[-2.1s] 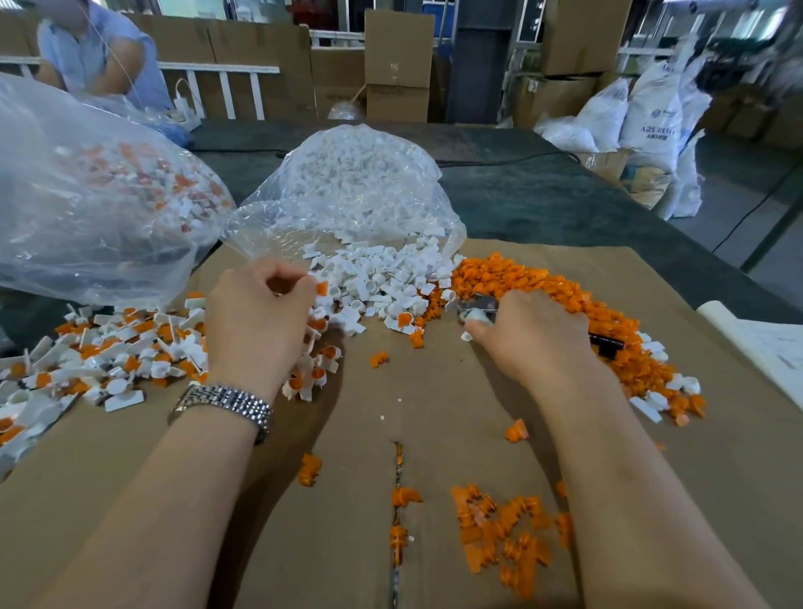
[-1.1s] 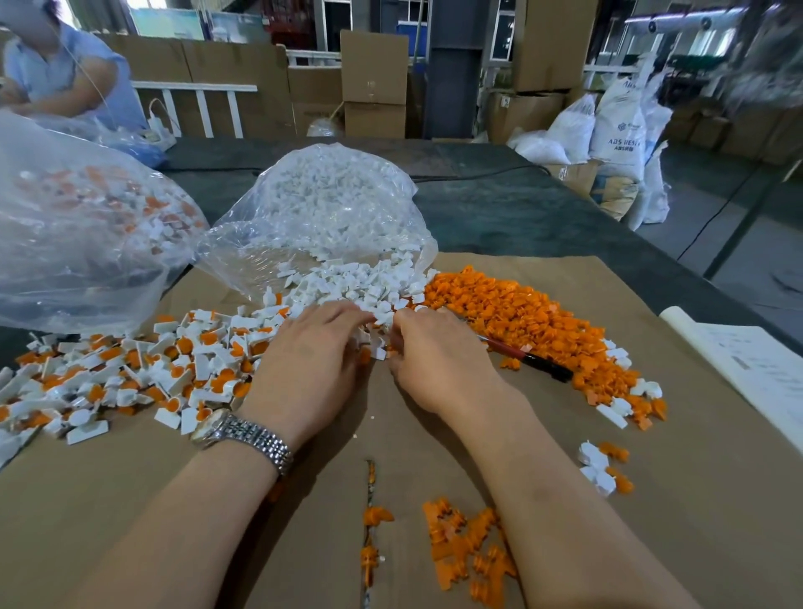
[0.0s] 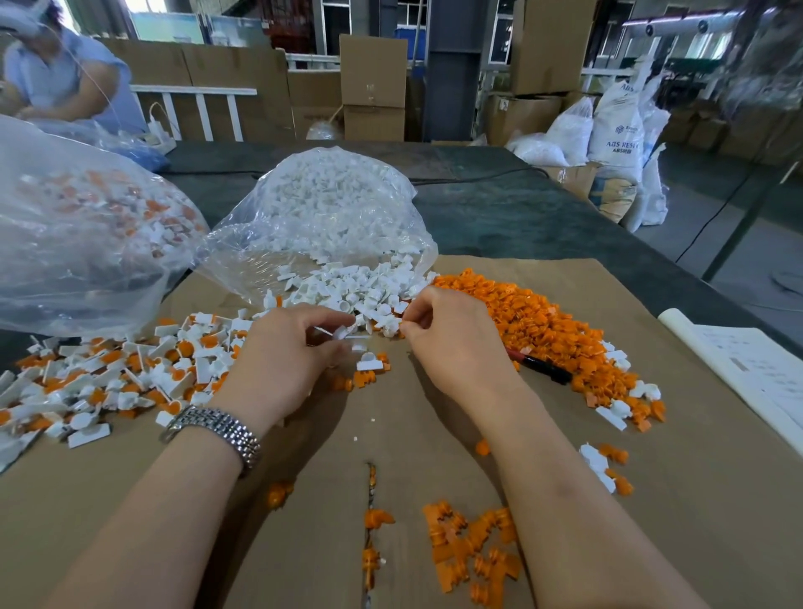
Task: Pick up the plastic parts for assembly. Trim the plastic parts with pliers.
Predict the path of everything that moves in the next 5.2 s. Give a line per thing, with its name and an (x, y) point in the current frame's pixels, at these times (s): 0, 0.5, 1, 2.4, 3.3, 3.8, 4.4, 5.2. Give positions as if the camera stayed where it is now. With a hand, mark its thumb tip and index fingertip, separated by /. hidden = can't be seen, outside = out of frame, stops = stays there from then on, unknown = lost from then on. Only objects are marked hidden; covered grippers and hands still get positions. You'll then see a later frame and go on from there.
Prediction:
pliers with red and black handles: (518, 357) (518, 357) (518, 357) (518, 357) (518, 357) (518, 357) (456, 329) (392, 355)
small white plastic part: (336, 333) (356, 304) (350, 310) (345, 291) (344, 307) (344, 310) (334, 308) (332, 294)
small orange plastic part: (404, 321) (376, 296) (360, 302) (359, 296) (349, 301) (352, 307) (339, 303) (337, 288)
left hand: (348, 337)/(354, 317) (357, 325)/(348, 306) (368, 318)/(343, 309) (332, 284)/(334, 297) (337, 312)/(338, 312) (341, 314)/(340, 316) (332, 308)/(331, 308) (329, 291)/(337, 293)
right hand: (407, 318)/(403, 317) (380, 288)/(380, 290) (367, 302)/(364, 303) (354, 306)/(358, 288) (351, 316)/(353, 279) (353, 317)/(349, 298) (435, 335)/(467, 315) (368, 319)/(381, 367)

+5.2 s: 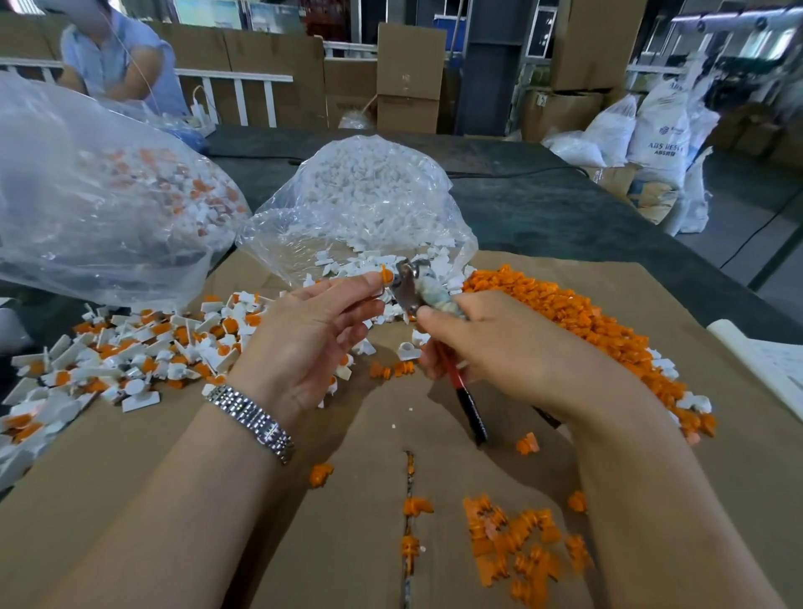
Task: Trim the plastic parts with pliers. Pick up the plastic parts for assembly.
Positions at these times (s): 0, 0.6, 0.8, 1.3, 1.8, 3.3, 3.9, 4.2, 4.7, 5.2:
pliers with red and black handles: (442, 345) (424, 344) (406, 311) (460, 305) (459, 294) (407, 324) (483, 323) (521, 320) (542, 340) (542, 340)
small white plastic part: (381, 280) (369, 285) (356, 272) (403, 326) (395, 315) (366, 297) (370, 296) (351, 312) hidden hidden
small orange plastic part: (386, 275) (374, 281) (359, 266) (408, 320) (401, 309) (370, 289) (376, 288) (356, 307) hidden hidden
left hand: (380, 277)/(385, 279) (368, 285)/(367, 290) (364, 282)/(360, 283) (406, 336)/(400, 343) (398, 310)/(393, 308) (364, 288)/(362, 292) (359, 286)/(363, 291) (340, 291)/(345, 294) (410, 326)/(410, 313) (408, 350)/(408, 346)
right hand: (417, 307)/(425, 357) (383, 309)/(417, 360) (372, 293)/(411, 345) (415, 300)/(421, 307) (410, 299)/(428, 288) (371, 303)/(416, 365) (452, 294)/(455, 324) (487, 329)/(522, 322) (434, 340)/(413, 340) (420, 351)/(429, 347)

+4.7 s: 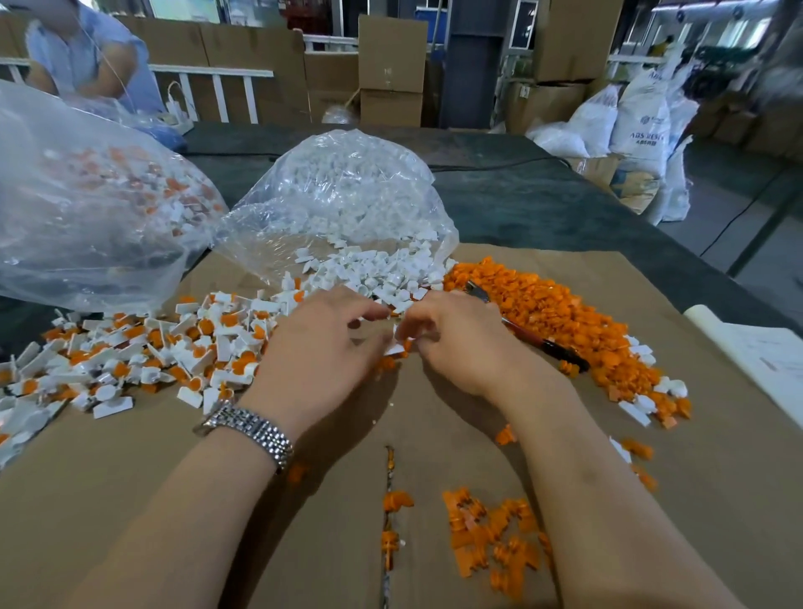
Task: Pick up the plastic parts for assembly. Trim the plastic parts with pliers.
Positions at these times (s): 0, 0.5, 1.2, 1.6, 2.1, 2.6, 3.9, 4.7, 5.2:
pliers with red and black handles: (517, 330) (517, 330) (517, 330) (517, 330) (517, 330) (517, 330) (517, 330) (492, 330) (484, 312)
small white plastic part: hidden (386, 363) (370, 300) (367, 291) (365, 281) (362, 267) (365, 284) (362, 287) (357, 285)
small orange plastic part: hidden hidden (388, 294) (377, 298) (377, 282) (376, 268) (376, 287) (369, 285) (363, 283)
left hand: (388, 321)/(388, 308) (388, 345)/(388, 341) (370, 306)/(369, 303) (355, 287)/(361, 295) (361, 305)/(370, 284) (361, 288)/(363, 267) (366, 289)/(367, 289) (363, 284)/(359, 281) (355, 281)/(352, 279)
right hand: (413, 334)/(392, 335) (400, 345)/(408, 342) (396, 285)/(396, 287) (385, 290)/(387, 293) (381, 278)/(383, 279) (375, 276)/(385, 271) (370, 301)/(365, 272) (472, 326)/(516, 321) (478, 317)/(504, 336)

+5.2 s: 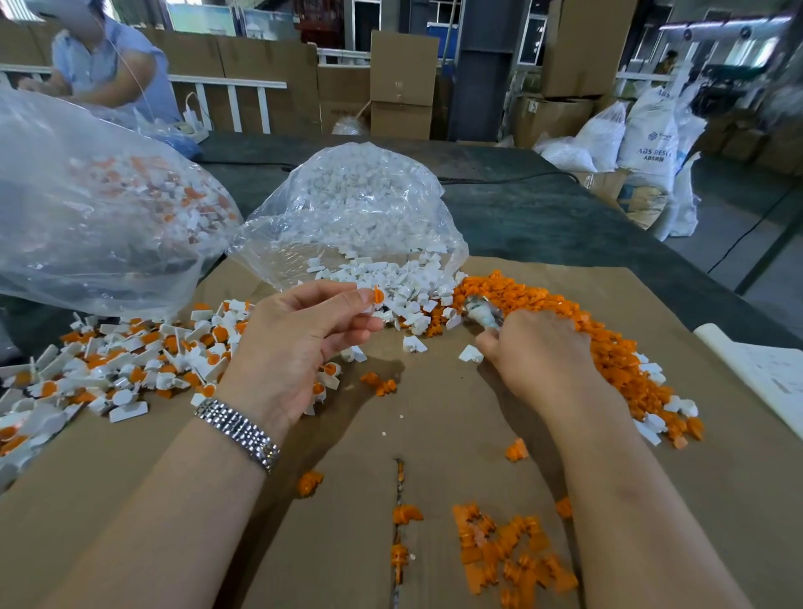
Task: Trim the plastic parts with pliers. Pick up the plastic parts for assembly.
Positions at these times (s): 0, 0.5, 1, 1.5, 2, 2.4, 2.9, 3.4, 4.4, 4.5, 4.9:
pliers with red and black handles: (494, 326) (415, 350) (391, 353) (386, 341) (464, 323) (498, 337) (579, 364) stops
small white plastic part: (373, 298) (350, 274) (347, 275) (346, 278) (357, 283) (320, 292) hidden hidden hidden hidden hidden
small orange plastic part: (378, 296) (357, 275) (354, 277) (353, 281) (364, 280) (329, 297) hidden hidden hidden hidden hidden
small white plastic part: hidden hidden hidden hidden hidden hidden hidden (394, 347) (404, 300) (404, 297) (390, 297)
left hand: (371, 294)/(367, 291) (355, 276)/(353, 276) (348, 279)/(349, 283) (345, 283)/(347, 294) (345, 279)/(354, 284) (317, 290)/(317, 287) (424, 350)/(437, 327) (407, 341)/(411, 336) (404, 313)/(396, 296) (396, 299)/(398, 292) (385, 307)/(396, 291)
right hand: (488, 331)/(514, 351) (393, 324)/(392, 349) (361, 317)/(379, 368) (353, 318)/(375, 355) (422, 290)/(437, 338) (464, 346)/(504, 337) (444, 389)/(444, 377) (457, 349)/(455, 360) (422, 291)/(420, 293) (421, 291)/(419, 291) (405, 292)/(405, 294)

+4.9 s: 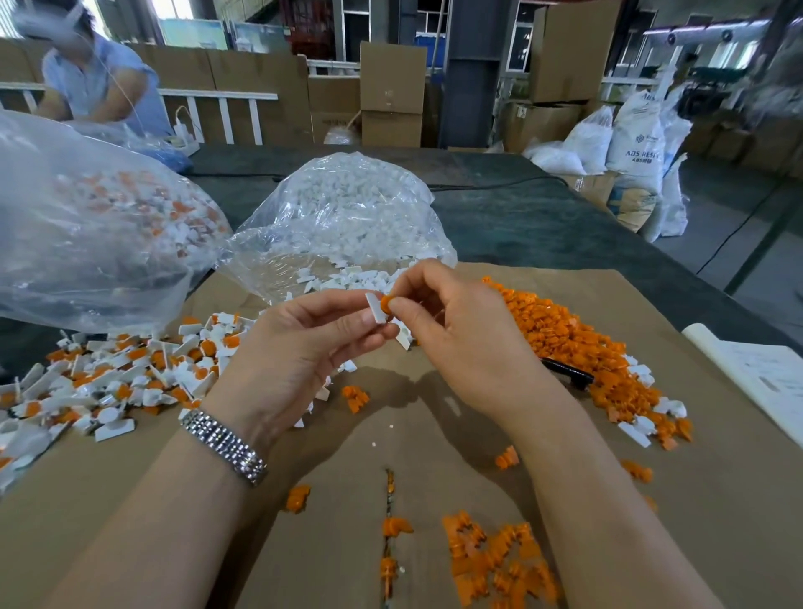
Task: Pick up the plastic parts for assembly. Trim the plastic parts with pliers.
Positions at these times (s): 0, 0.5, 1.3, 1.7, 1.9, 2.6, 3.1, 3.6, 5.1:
pliers with red and black handles: (555, 368) (555, 368) (555, 368) (555, 368) (555, 368) (476, 351) (439, 346) (407, 371) (404, 372)
small white plastic part: (375, 308) (368, 301) (369, 310) (367, 310) (369, 311) (354, 304) (341, 293) (350, 299) (347, 311)
small orange plastic part: (386, 304) (384, 297) (381, 314) (380, 315) (382, 314) (364, 305) (350, 291) (356, 296) (352, 303)
left hand: (370, 318)/(382, 301) (367, 311)/(383, 292) (368, 317)/(374, 316) (372, 325)/(376, 320) (371, 324)/(375, 318) (360, 308)/(358, 303) (345, 293)/(339, 290) (353, 300)/(346, 299) (345, 307)/(345, 310)
right hand: (391, 303)/(390, 304) (382, 313)/(387, 283) (376, 328)/(367, 303) (379, 329)/(373, 306) (380, 328)/(374, 306) (465, 371)/(498, 358) (414, 326)/(414, 352) (364, 332)/(379, 370) (357, 338)/(387, 387)

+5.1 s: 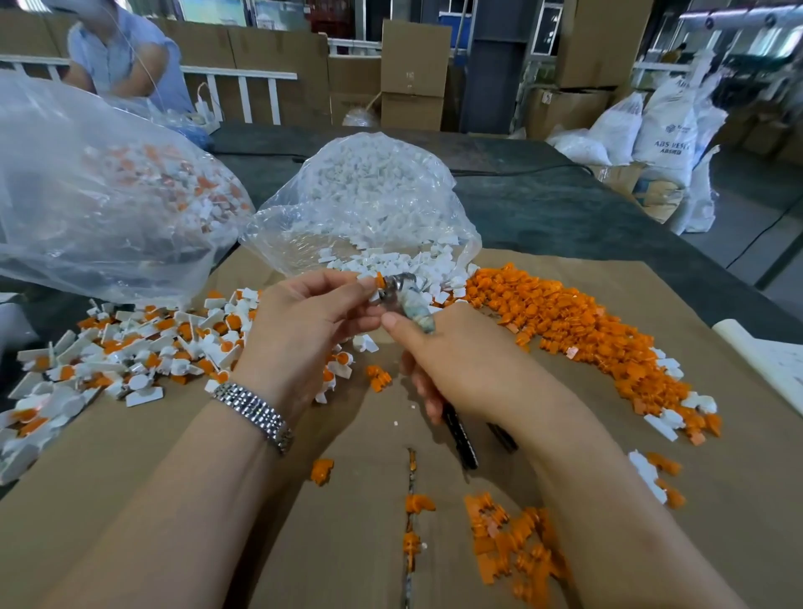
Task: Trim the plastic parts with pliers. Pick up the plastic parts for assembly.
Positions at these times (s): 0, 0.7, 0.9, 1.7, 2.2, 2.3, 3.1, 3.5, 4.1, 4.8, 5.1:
pliers with red and black handles: (433, 352) (471, 336) (460, 350) (527, 350) stops
small white plastic part: (374, 289) (400, 310) (396, 308) (387, 320) (402, 311) (402, 314) (392, 324) (388, 301) (386, 306) (372, 296) (367, 305)
small orange plastic part: (379, 281) (410, 306) (405, 303) (395, 311) hidden hidden hidden (397, 304) (395, 304) (380, 299) (372, 313)
left hand: (372, 285)/(372, 288) (402, 299)/(396, 309) (397, 297)/(391, 312) (386, 304)/(380, 319) (396, 305)/(395, 317) (396, 306)/(395, 319) (400, 312)/(393, 332) (385, 292)/(381, 306) (383, 291)/(383, 303) (369, 282)/(370, 291) (377, 280)/(375, 302)
right hand: (383, 316)/(411, 368) (431, 342)/(474, 336) (423, 326)/(451, 315) (398, 319)/(397, 309) (405, 299)/(422, 314) (413, 296)/(418, 321) (403, 337)/(401, 330) (399, 324)/(401, 291) (388, 314)/(397, 295) (375, 320)/(384, 286) (371, 329)/(386, 301)

